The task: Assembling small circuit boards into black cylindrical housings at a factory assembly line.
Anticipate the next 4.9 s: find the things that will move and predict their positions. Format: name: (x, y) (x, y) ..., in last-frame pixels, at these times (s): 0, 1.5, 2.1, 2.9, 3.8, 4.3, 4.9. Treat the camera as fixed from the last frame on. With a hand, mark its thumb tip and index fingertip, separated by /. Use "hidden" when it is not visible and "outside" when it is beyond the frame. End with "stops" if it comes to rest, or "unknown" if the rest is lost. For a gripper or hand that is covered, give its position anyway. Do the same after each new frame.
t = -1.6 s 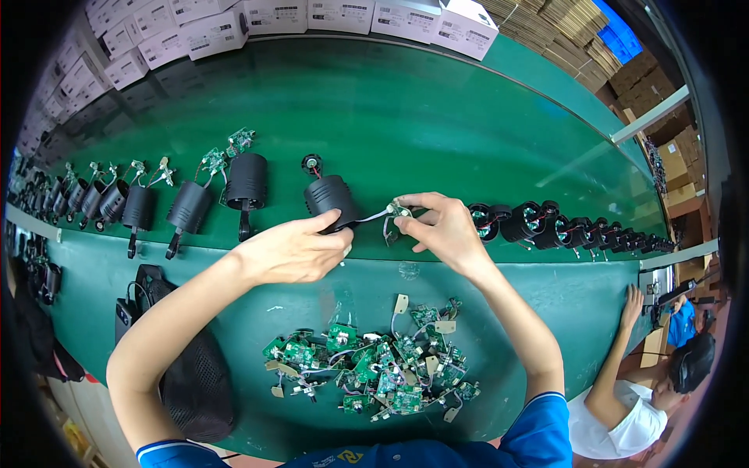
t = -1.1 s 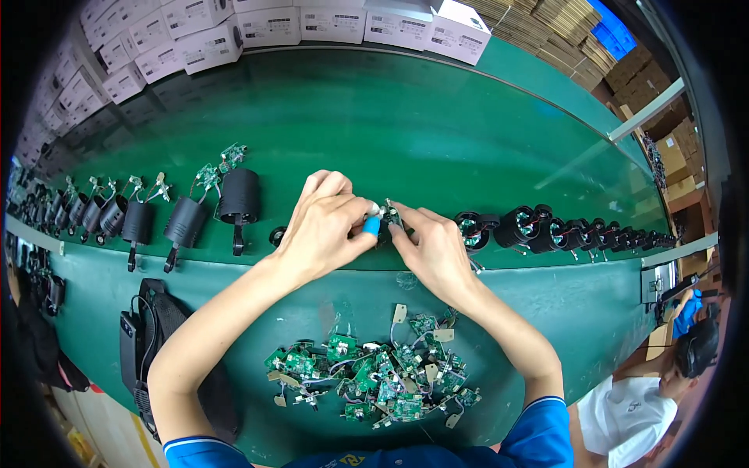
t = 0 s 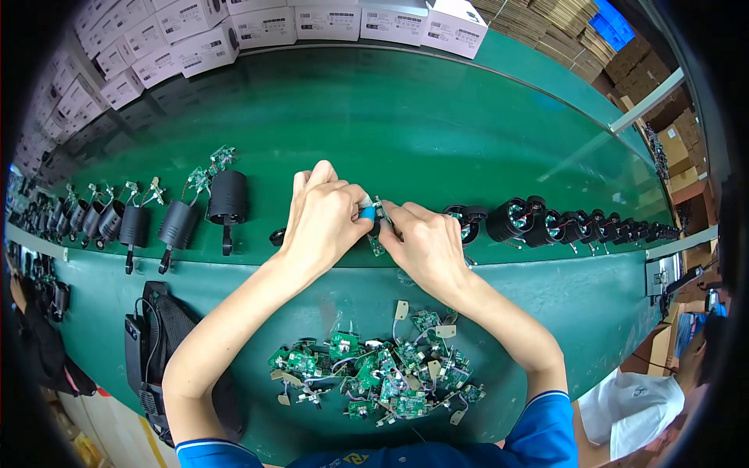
black cylindrical housing: (322, 228) (303, 238) (291, 241) (252, 181) stops
black cylindrical housing: (463, 223) (463, 223) (463, 223) hidden (337, 232) (349, 232) (350, 236)
small green circuit board: (379, 214) (357, 226) (344, 227) (290, 147) stops
small green circuit board: hidden hidden hidden (471, 392) (424, 232) (413, 213) (411, 225)
left hand: (356, 220)/(355, 215) (340, 230)/(342, 220) (331, 232)/(337, 221) (402, 234)/(411, 207) (387, 225)/(390, 210) (387, 217)/(388, 215) (392, 226)/(396, 224)
right hand: (392, 224)/(391, 209) (376, 250)/(375, 219) (355, 241)/(352, 217) (483, 405)/(486, 387) (427, 245)/(423, 229) (423, 226)/(419, 207) (419, 236)/(416, 220)

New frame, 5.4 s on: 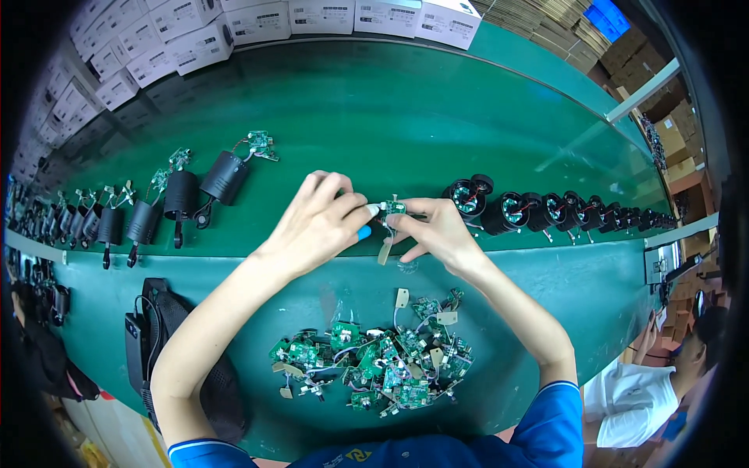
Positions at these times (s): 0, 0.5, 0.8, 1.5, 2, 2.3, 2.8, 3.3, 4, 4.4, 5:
black cylindrical housing: (328, 219) (321, 220) (325, 220) (301, 199) (259, 184) stops
black cylindrical housing: (465, 198) (465, 198) (465, 198) (465, 198) (424, 193) (402, 191) (348, 226) (360, 218) (362, 211) (362, 210) (369, 214)
small green circuit board: (393, 209) (395, 197) (390, 200) (354, 174) (298, 145) stops
small green circuit board: hidden hidden hidden hidden hidden (471, 352) (467, 298) (438, 228) (398, 253) (418, 215) (422, 200)
left hand: (352, 222)/(371, 202) (364, 207)/(365, 197) (369, 203)/(368, 197) (334, 181)/(330, 176) (427, 216)/(461, 185) (395, 209)/(393, 164) (382, 240)/(391, 204) (395, 215)/(400, 205) (397, 202)/(397, 196) (391, 204)/(390, 200) (399, 206)/(399, 203)
right hand: (389, 224)/(384, 218) (401, 216)/(397, 196) (400, 218)/(397, 194) (403, 210)/(409, 186) (492, 357)/(491, 341) (482, 367)/(483, 348) (485, 309)/(468, 293) (443, 215)/(432, 217) (407, 265)/(396, 231) (423, 220)/(418, 214) (430, 216)/(427, 200)

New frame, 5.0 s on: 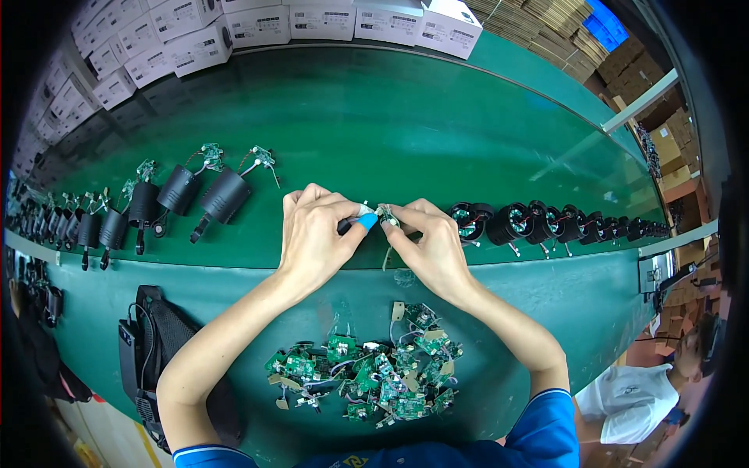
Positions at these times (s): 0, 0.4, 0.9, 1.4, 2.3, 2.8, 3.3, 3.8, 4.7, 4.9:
black cylindrical housing: (331, 228) (335, 227) (339, 231) (339, 250) (346, 242) (348, 246) (349, 243) (314, 211) stops
black cylindrical housing: (466, 221) (466, 221) (466, 221) (466, 221) (466, 221) (466, 221) (466, 221) (466, 221) (376, 240) (379, 245)
small green circuit board: (385, 214) (386, 214) (385, 220) (396, 234) (394, 216) (395, 219) (393, 228) (330, 165) stops
left hand: (360, 220)/(361, 217) (360, 223)/(364, 219) (370, 218)/(369, 212) (359, 219)/(357, 210) (373, 227)/(377, 217) (375, 229)/(381, 215) (377, 235)/(386, 219) (306, 132)/(314, 92) (408, 243)/(424, 212) (410, 251)/(429, 230)
right hand: (391, 231)/(390, 214) (388, 235)/(387, 221) (394, 237)/(393, 219) (411, 254)/(405, 233) (408, 232)/(408, 224) (409, 235)/(408, 224) (408, 241)/(409, 231) (520, 317)/(514, 313) (467, 261)/(457, 232) (457, 258)/(446, 233)

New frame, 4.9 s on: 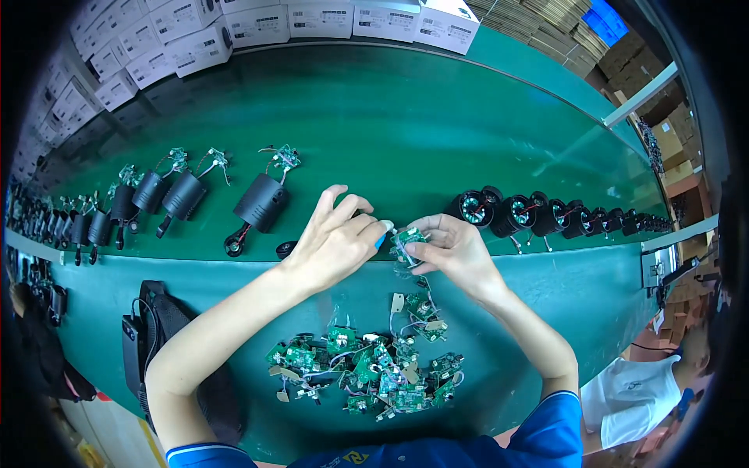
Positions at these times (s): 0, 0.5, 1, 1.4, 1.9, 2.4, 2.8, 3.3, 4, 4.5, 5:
black cylindrical housing: (330, 238) (326, 231) (334, 235) (335, 236) (332, 235) (332, 236) (334, 234) (337, 232) (347, 241) (348, 232) (350, 231)
small green circuit board: (408, 243) (410, 237) (404, 226) (394, 228) (394, 232) (390, 224) (391, 235) (389, 236) (403, 224) (398, 219) (397, 223)
left hand: (366, 244)/(383, 221) (364, 226)/(374, 219) (371, 233)/(376, 223) (373, 233)/(377, 227) (361, 230)/(368, 222) (364, 229)/(370, 223) (365, 237)/(372, 232) (366, 239)/(372, 229) (374, 239)/(382, 226) (372, 230)/(375, 219) (374, 229)/(373, 221)
right hand: (413, 251)/(404, 225) (410, 239)/(404, 228) (407, 236)/(407, 207) (403, 241)/(401, 212) (403, 238)/(402, 214) (400, 235)/(395, 221) (399, 246)/(396, 233) (393, 249)/(389, 236) (405, 243)/(397, 227) (409, 234)/(405, 217) (407, 234)/(406, 219)

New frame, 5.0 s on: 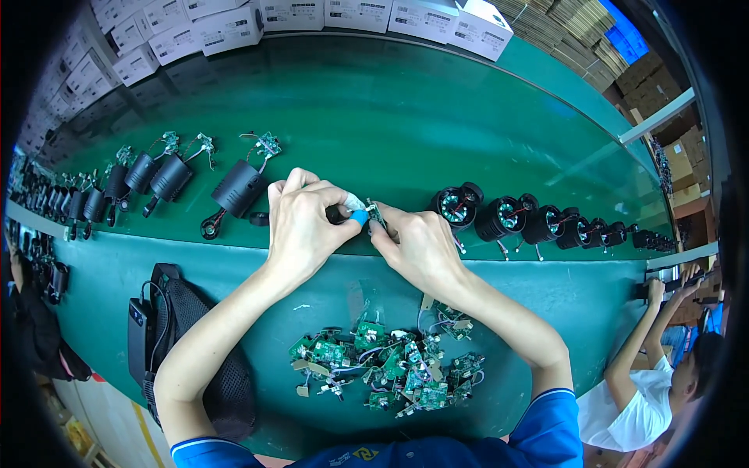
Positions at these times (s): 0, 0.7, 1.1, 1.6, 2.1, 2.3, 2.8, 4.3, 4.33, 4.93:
black cylindrical housing: (316, 218) (318, 225) (303, 193) stops
black cylindrical housing: (454, 207) (454, 207) (454, 207) (427, 208) (367, 214) (358, 212) (361, 224) (350, 227) stops
small green circuit board: (374, 214) (372, 215) (329, 148) stops
small green circuit board: hidden hidden hidden (470, 331) (453, 256) (446, 242) (437, 234) (415, 231) (415, 231) (418, 248)
left hand: (348, 219)/(348, 210) (356, 226)/(354, 222) (305, 152)/(300, 132) (409, 224)/(409, 192) (391, 229)/(403, 208) (396, 230)/(402, 220) (401, 225)/(401, 218) (394, 230)/(396, 225) (393, 230)/(396, 226) (390, 219)/(391, 215)
right hand: (383, 226)/(384, 210) (382, 230)/(387, 208) (455, 249)/(457, 223) (475, 339)/(480, 327) (455, 264)/(448, 254) (446, 251)/(437, 246) (438, 247)/(436, 226) (428, 241)/(426, 222) (428, 242)/(425, 222) (428, 260)/(422, 240)

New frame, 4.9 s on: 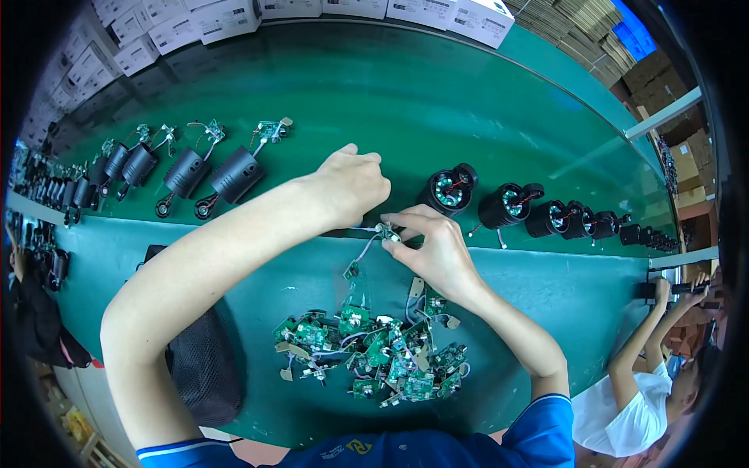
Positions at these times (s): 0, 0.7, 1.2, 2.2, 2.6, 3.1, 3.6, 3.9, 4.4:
black cylindrical housing: (316, 211) (317, 212) (311, 206) (280, 174) (269, 163) stops
black cylindrical housing: (446, 192) (446, 192) (446, 192) (446, 192) (383, 174) (340, 196) (336, 195) (335, 201) (338, 205)
small green circuit board: (389, 232) (392, 202) (386, 195) (317, 141) (290, 121) stops
small green circuit board: hidden hidden hidden (434, 299) (455, 301) (486, 284) (425, 203) (418, 207) (412, 196)
left hand: (355, 202)/(357, 198) (362, 204)/(369, 194) (356, 199)/(360, 191) (389, 115)/(393, 82) (371, 199)/(379, 162) (365, 217)/(390, 196) (378, 206)/(391, 196) (381, 203)/(389, 196) (384, 199)/(385, 192)
right hand: (394, 245)/(389, 224) (400, 221)/(402, 203) (392, 215)/(391, 193) (481, 312)/(470, 294) (463, 320)/(447, 296) (487, 294)/(477, 274) (421, 225)/(418, 214) (421, 220)/(421, 204) (411, 215)/(415, 197)

